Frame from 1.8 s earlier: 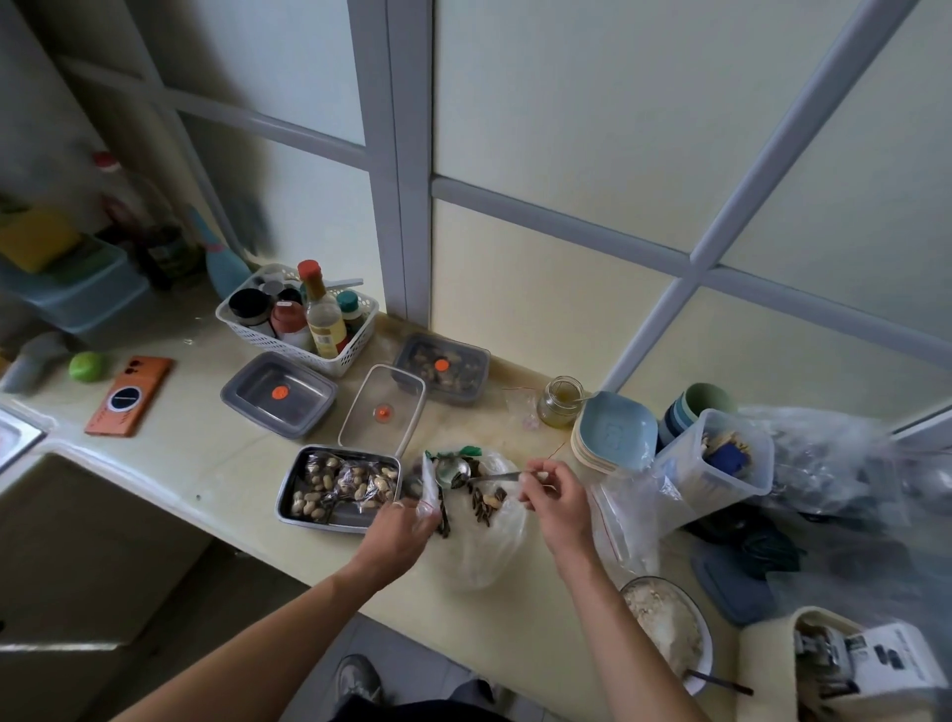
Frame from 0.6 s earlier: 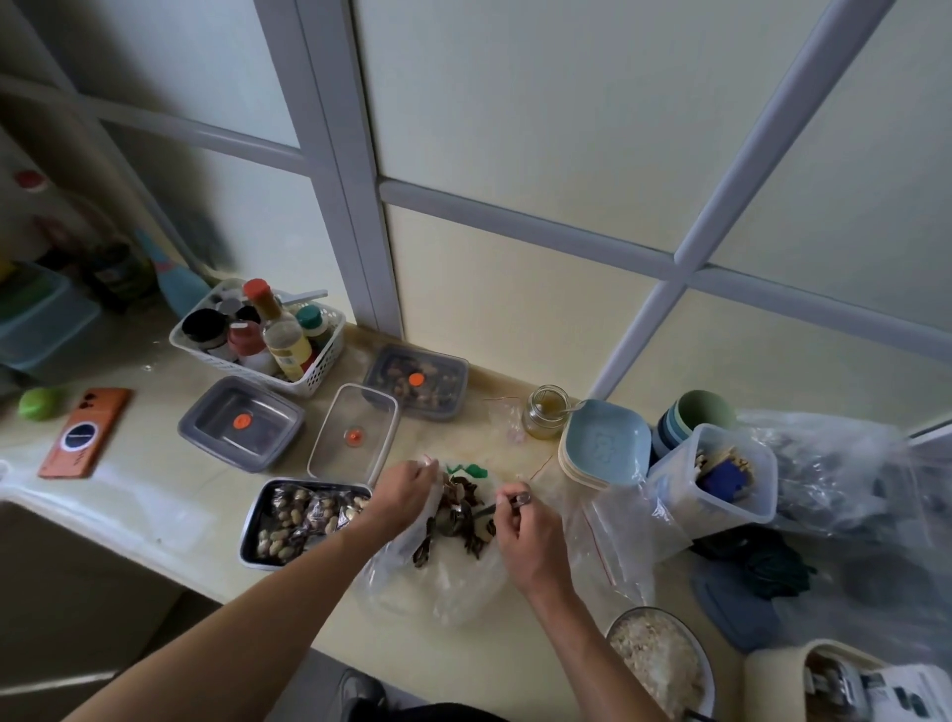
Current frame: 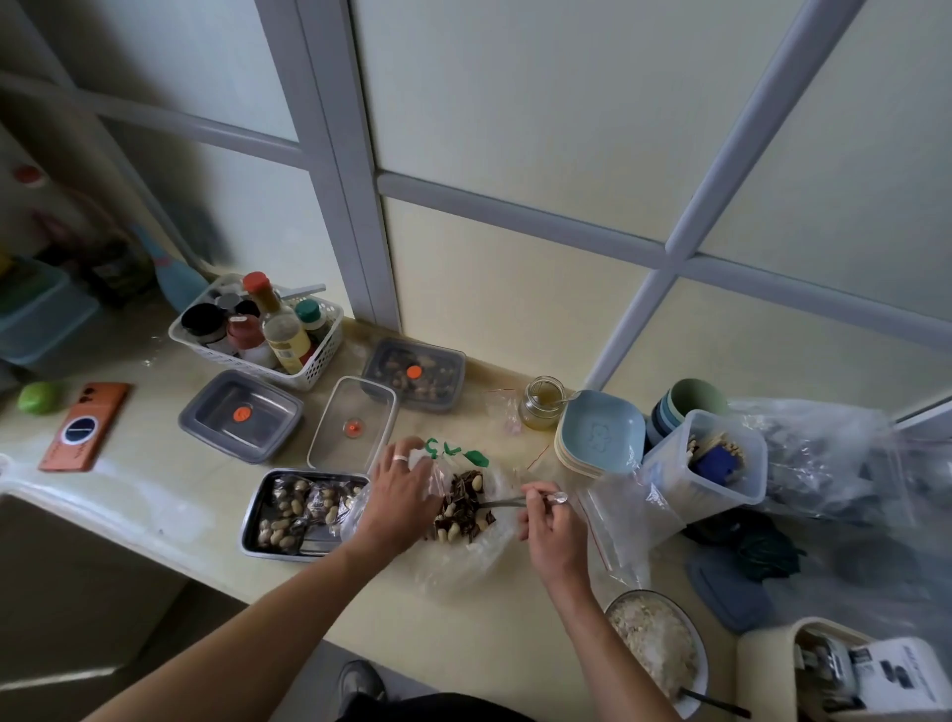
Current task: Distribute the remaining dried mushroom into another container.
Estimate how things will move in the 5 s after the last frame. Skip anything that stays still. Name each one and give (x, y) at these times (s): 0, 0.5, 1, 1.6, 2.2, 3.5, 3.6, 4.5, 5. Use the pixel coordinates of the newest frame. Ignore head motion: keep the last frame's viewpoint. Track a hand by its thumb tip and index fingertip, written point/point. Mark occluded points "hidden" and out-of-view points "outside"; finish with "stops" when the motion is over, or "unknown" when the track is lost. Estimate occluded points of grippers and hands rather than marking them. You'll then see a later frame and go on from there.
metal spoon: (503, 502) (514, 498) (521, 495) (518, 484) (493, 487) (473, 507) (472, 511) (465, 511) (504, 505)
small clear zip bag: hidden (436, 516) hidden hidden (450, 502) (445, 492) (445, 491) (443, 495) (434, 517)
left hand: (433, 491)/(429, 478) (442, 536)/(435, 509) (467, 530)/(442, 509) (468, 527)/(441, 497) (476, 521)/(455, 498) (477, 506)/(439, 456) (476, 501)/(440, 452) (471, 498)/(440, 447) (452, 533)/(437, 502)
right hand: (533, 493)/(520, 495) (547, 482)/(532, 487) (558, 478)/(540, 487) (558, 462)/(536, 474) (522, 470)/(505, 479) (499, 522)/(486, 509) (487, 526)/(475, 513) (489, 537)/(476, 519) (541, 509)/(527, 504)

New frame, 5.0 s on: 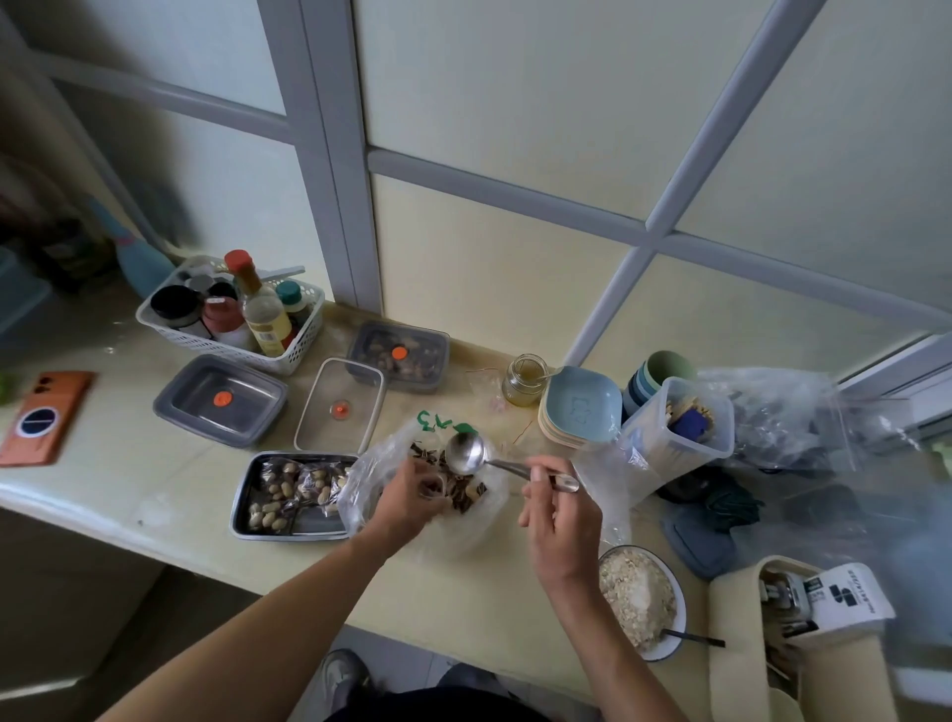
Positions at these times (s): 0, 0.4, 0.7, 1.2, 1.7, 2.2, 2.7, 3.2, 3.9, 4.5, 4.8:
metal spoon: (507, 466) (505, 497) (492, 496) (487, 503) (525, 483) (509, 477) (508, 469) (477, 472) (501, 481) (461, 494) (473, 479)
small clear zip bag: (430, 490) (415, 512) (419, 524) (418, 519) (423, 518) (425, 517) (436, 487) (444, 466) (425, 506) (412, 520) (417, 530)
left hand: (449, 503)/(432, 475) (433, 532)/(421, 510) (435, 547)/(425, 523) (434, 538)/(432, 531) (439, 534)/(432, 531) (438, 534)/(434, 522) (450, 507)/(443, 495) (463, 483)/(454, 475) (437, 523)/(437, 515) (426, 542)/(424, 543) (429, 545)/(427, 544)
right hand: (543, 467)/(528, 464) (552, 482)/(532, 498) (546, 477)/(525, 494) (536, 484)/(515, 498) (569, 467)/(551, 483) (540, 473)/(525, 477) (544, 467)/(527, 468) (493, 508)/(479, 490) (532, 478)/(519, 483) (510, 472)/(488, 485) (520, 460)/(501, 473)

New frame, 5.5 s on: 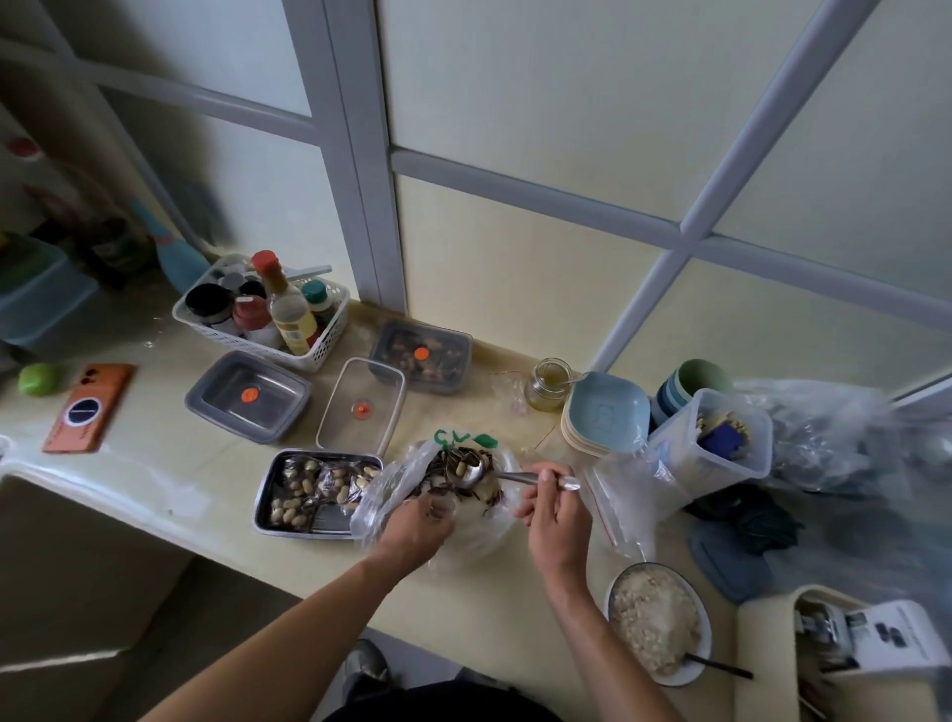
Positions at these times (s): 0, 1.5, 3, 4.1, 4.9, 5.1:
metal spoon: (513, 476) (504, 479) (521, 468) (490, 499) (505, 473) (530, 489)
small clear zip bag: (440, 509) (444, 481) (434, 518) (449, 475) (446, 472) (442, 481)
left hand: (448, 520)/(449, 519) (456, 494)/(455, 479) (447, 531)/(433, 533) (465, 489)/(454, 488) (460, 485)/(458, 469) (456, 492)/(456, 479)
right hand: (549, 472)/(529, 473) (531, 499)/(516, 489) (563, 458)/(544, 470) (506, 524)/(491, 506) (527, 500)/(513, 488) (569, 499)/(552, 495)

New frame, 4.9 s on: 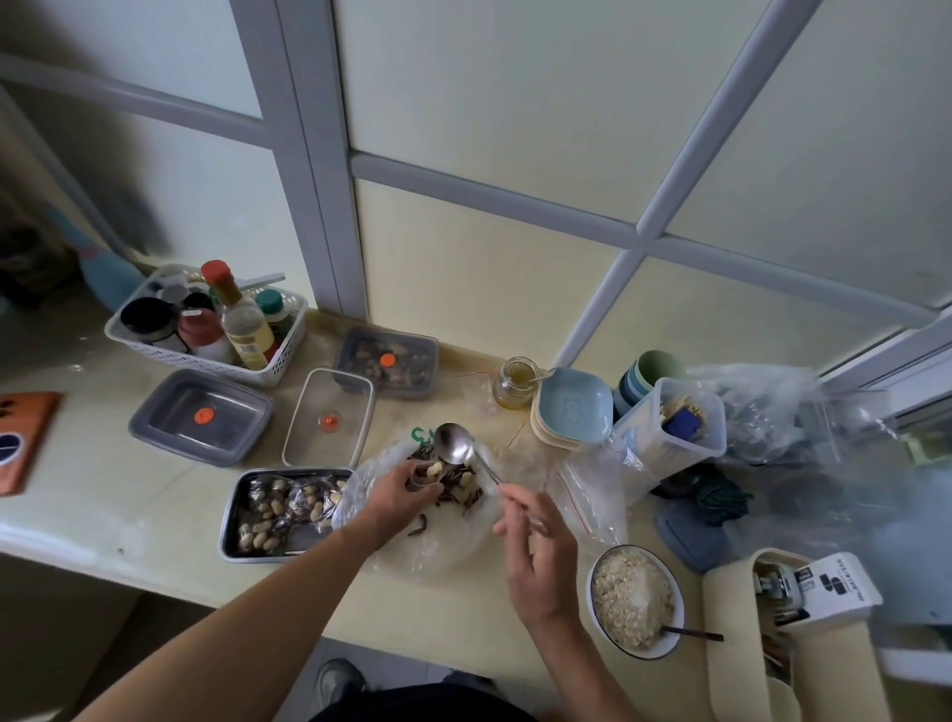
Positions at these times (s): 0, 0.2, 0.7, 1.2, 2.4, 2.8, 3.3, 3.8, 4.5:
metal spoon: (488, 473) (510, 486) (468, 502) stops
small clear zip bag: (424, 478) (421, 488) (427, 499) (447, 510) (477, 526) (481, 527) (487, 517) (453, 514) (343, 498)
left hand: (439, 490)/(436, 473) (437, 497)/(435, 484) (447, 509)/(441, 500) (474, 519)/(464, 501) (471, 538)/(477, 532) (471, 539)/(470, 531) (472, 514)/(471, 509) (452, 470)/(447, 486) (344, 473)/(352, 473)
right hand: (515, 498)/(500, 488) (551, 492)/(534, 490) (482, 527)/(470, 532) (464, 510)/(466, 501) (487, 531)/(481, 522) (490, 533)/(490, 527) (508, 528)/(494, 500) (454, 502)/(458, 500) (360, 468)/(357, 476)

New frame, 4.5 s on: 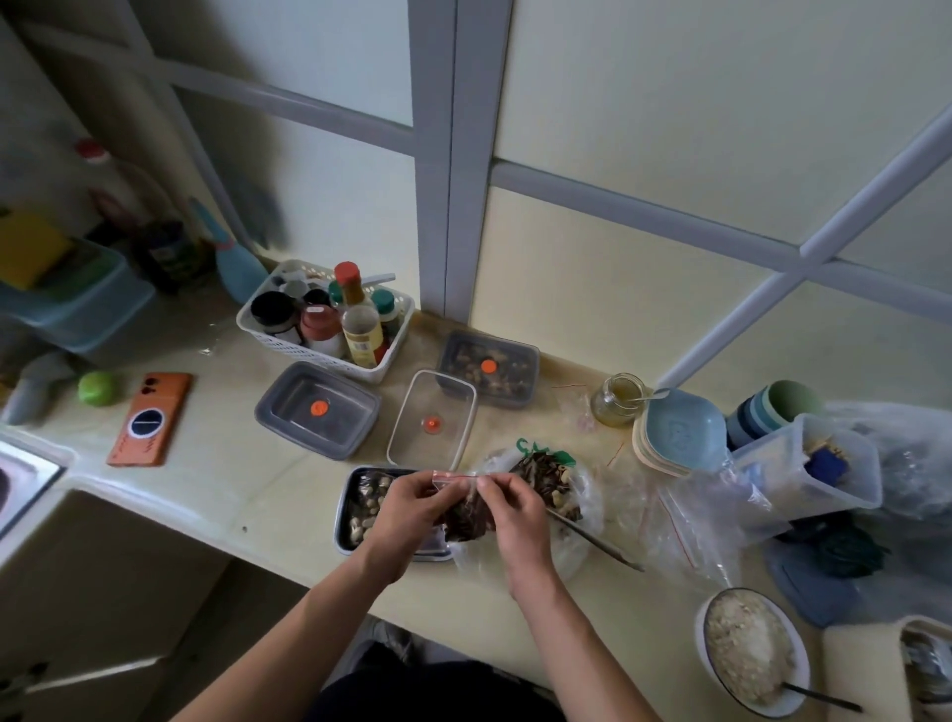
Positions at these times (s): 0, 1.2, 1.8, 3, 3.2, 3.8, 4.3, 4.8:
small clear zip bag: (464, 509) (427, 506) (433, 499) (449, 498) (448, 502) (442, 506) (439, 516) (431, 523)
left hand: (467, 485)/(473, 485) (446, 479)/(454, 482) (453, 473)/(460, 474) (457, 478)/(457, 485) (457, 482)/(458, 488) (450, 479)/(453, 488) (451, 489)/(453, 494) (446, 500)/(440, 506)
right hand: (480, 480)/(476, 487) (458, 480)/(454, 483) (463, 475)/(459, 477) (474, 479)/(477, 488) (472, 483)/(475, 493) (466, 487)/(465, 497) (459, 494)/(461, 506) (454, 504)/(451, 509)

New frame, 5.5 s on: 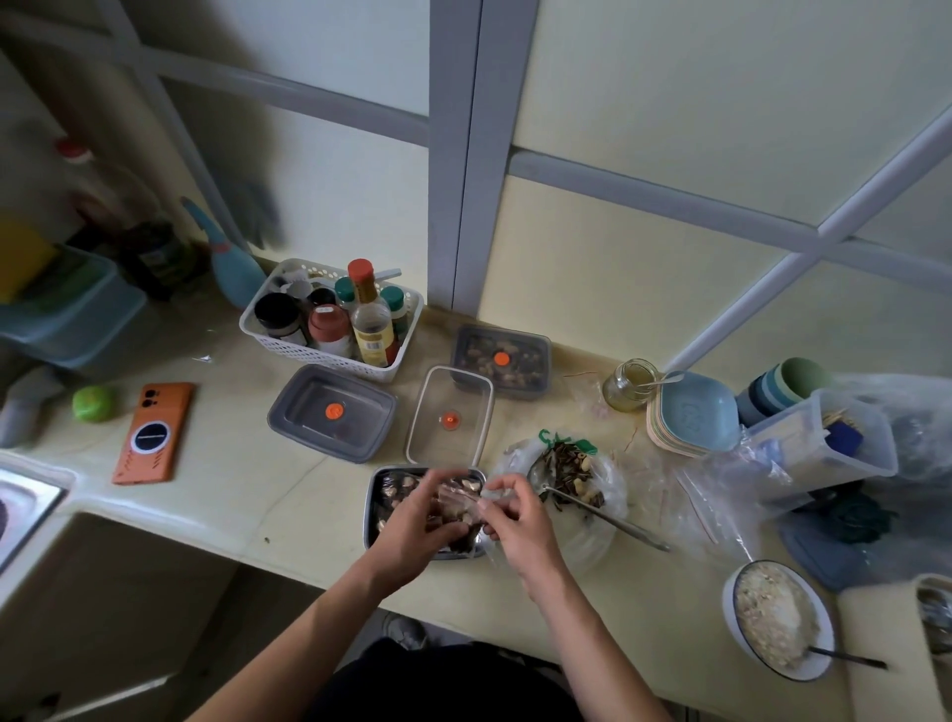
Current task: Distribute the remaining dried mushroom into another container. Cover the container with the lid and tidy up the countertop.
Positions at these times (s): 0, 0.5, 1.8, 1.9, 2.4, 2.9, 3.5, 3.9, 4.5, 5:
small clear zip bag: (460, 509) (439, 530) (431, 525) (431, 525) (431, 525) (431, 525) hidden hidden hidden hidden
clear lid with orange valve: (449, 420) (449, 420) (449, 420) (449, 417) (432, 418) (411, 444) (408, 505) (429, 506) stops
left hand: (465, 528)/(468, 479) (430, 522)/(431, 517) (398, 535)/(402, 526) (396, 536)/(402, 530) (392, 534)/(404, 526) (337, 454)/(380, 486) (355, 501)/(363, 499) (354, 498)/(371, 505) (383, 488)/(366, 501) (373, 488)/(373, 503)
right hand: (480, 500)/(483, 493) (423, 550)/(431, 516) (471, 446)/(467, 432) (475, 424)/(490, 396) (455, 427)/(457, 429) (438, 469)/(437, 466) (488, 505)/(494, 502) (484, 495)/(490, 508) (486, 491)/(490, 507) (464, 503)/(485, 508)

